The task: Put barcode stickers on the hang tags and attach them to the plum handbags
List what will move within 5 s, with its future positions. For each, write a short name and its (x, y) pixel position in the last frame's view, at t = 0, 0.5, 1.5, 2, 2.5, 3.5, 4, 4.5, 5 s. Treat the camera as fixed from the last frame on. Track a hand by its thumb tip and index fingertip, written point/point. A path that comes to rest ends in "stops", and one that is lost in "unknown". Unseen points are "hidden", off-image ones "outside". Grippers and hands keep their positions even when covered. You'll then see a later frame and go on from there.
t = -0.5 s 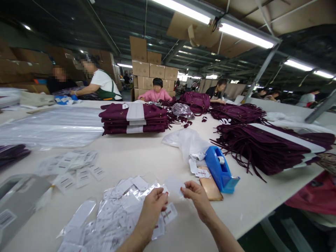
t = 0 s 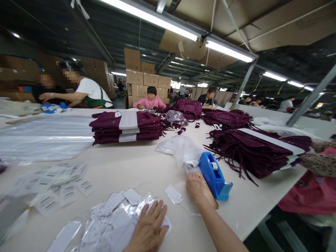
white hang tag with totem logo: (196, 179) (195, 179) (177, 182) stops
white hang tag with totem logo: (144, 246) (144, 246) (144, 246) (145, 239) (150, 240) (163, 213) (167, 181) (178, 172) (176, 170)
white hang tag with QR code: (161, 229) (161, 229) hidden hidden hidden hidden (162, 216) (163, 195) (158, 194)
left hand: (163, 225)/(167, 207) (151, 238)/(155, 218) (152, 239)/(156, 218) (147, 243)/(148, 219) (147, 244)/(148, 220) (146, 249)/(146, 221) (146, 246)/(147, 219) (146, 246)/(148, 220) (145, 251)/(149, 220)
right hand: (190, 178)/(188, 177) (179, 185)/(176, 181) (167, 200)/(165, 195) (162, 235)/(159, 225) (166, 242)/(164, 230) (171, 206)/(179, 203) (173, 179)/(179, 177) (180, 173)/(186, 173) (177, 171)/(183, 171)

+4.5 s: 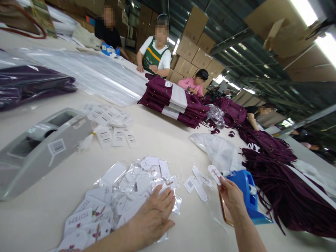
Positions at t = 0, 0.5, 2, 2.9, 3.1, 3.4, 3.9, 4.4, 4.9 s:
white hang tag with totem logo: (216, 174) (221, 174) (208, 198) stops
sleeved hang tag with totem logo: hidden hidden hidden (172, 184) (172, 184) (172, 184) (174, 185) (185, 189) (216, 173)
left hand: (177, 223)/(178, 200) (172, 224)/(181, 201) (169, 239)/(173, 215) (163, 229)/(173, 215) (165, 229)/(174, 215) (163, 227)/(171, 213) (163, 227)/(170, 209) (167, 233)/(168, 212) (167, 233)/(168, 211)
right hand: (218, 177)/(223, 180) (228, 177)/(231, 180) (163, 171)/(163, 171) (195, 199)/(193, 184) (175, 211)/(171, 197) (170, 210)/(171, 195) (176, 195)/(176, 183) (187, 187)/(191, 188) (218, 172)/(220, 177)

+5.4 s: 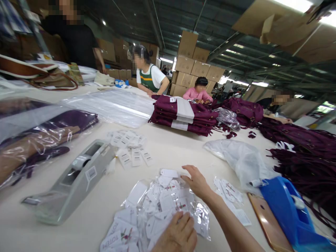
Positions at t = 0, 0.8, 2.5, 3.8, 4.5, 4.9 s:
small sleeved white hang tag: (169, 173) (182, 164) (229, 173) hidden hidden hidden
sleeved hang tag with totem logo: hidden hidden (185, 179) (164, 183) (207, 175) (191, 179)
left hand: (198, 241)/(193, 232) (200, 238)/(192, 232) outside/(194, 232) (201, 242)/(194, 234) outside/(194, 235) outside/(194, 235)
right hand: (185, 176)/(183, 169) (189, 167)/(184, 163) (228, 174)/(227, 174) (176, 189)/(166, 180) (209, 176)/(206, 169) (204, 184)/(196, 172)

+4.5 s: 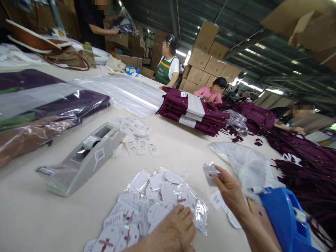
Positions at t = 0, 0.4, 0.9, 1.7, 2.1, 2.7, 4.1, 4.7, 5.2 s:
sleeved hang tag with totem logo: (211, 174) (194, 175) (189, 172) (212, 180) hidden hidden hidden hidden hidden
small sleeved white hang tag: hidden hidden hidden (191, 192) (204, 182) (219, 181) hidden hidden hidden
sleeved hang tag with totem logo: hidden hidden hidden hidden (200, 214) (201, 209) (220, 180) stops
right hand: (212, 175)/(210, 168) (206, 182)/(199, 169) (192, 179)/(189, 167) (194, 201)/(189, 187) (210, 185)/(211, 189) (205, 214)/(199, 201) (235, 192)/(222, 184) (203, 188)/(199, 183) (211, 185)/(204, 179)

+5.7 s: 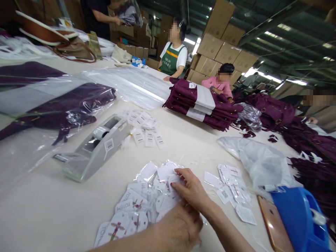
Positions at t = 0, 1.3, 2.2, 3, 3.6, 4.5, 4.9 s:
sleeved white hang tag: hidden hidden hidden (206, 200) (212, 214) (214, 222) (229, 222)
left hand: (204, 240)/(200, 218) (204, 241)/(199, 222) (204, 243)/(200, 223) (203, 240)/(200, 224) (193, 226)/(200, 218) (192, 220)/(200, 208) (191, 221)/(201, 203)
right hand: (176, 185)/(174, 175) (179, 170)/(170, 165) (168, 174)/(159, 170) (207, 199)/(203, 192) (203, 223)/(205, 209) (201, 228)/(203, 212) (225, 217)/(226, 213)

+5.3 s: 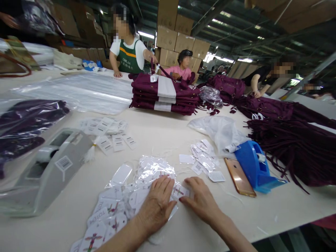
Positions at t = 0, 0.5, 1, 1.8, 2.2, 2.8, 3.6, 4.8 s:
sleeved white hang tag: (181, 191) (197, 189) (209, 163) (204, 153) (204, 153) hidden hidden hidden
small sleeved white hang tag: hidden hidden hidden (167, 174) (168, 173) (199, 154) (199, 155) (195, 154)
left hand: (171, 199)/(175, 182) (171, 198)/(175, 181) (171, 199)/(175, 184) (174, 201)/(176, 190) (172, 202)/(176, 195) (173, 202)/(173, 200) (175, 203)/(173, 201) (176, 203)/(175, 198)
right hand: (186, 191)/(188, 183) (199, 186)/(203, 185) (203, 167)/(203, 164) (197, 160)/(192, 154) (170, 179)/(166, 169) (191, 157)/(195, 153) (193, 153)/(196, 154) (158, 172)/(152, 169)

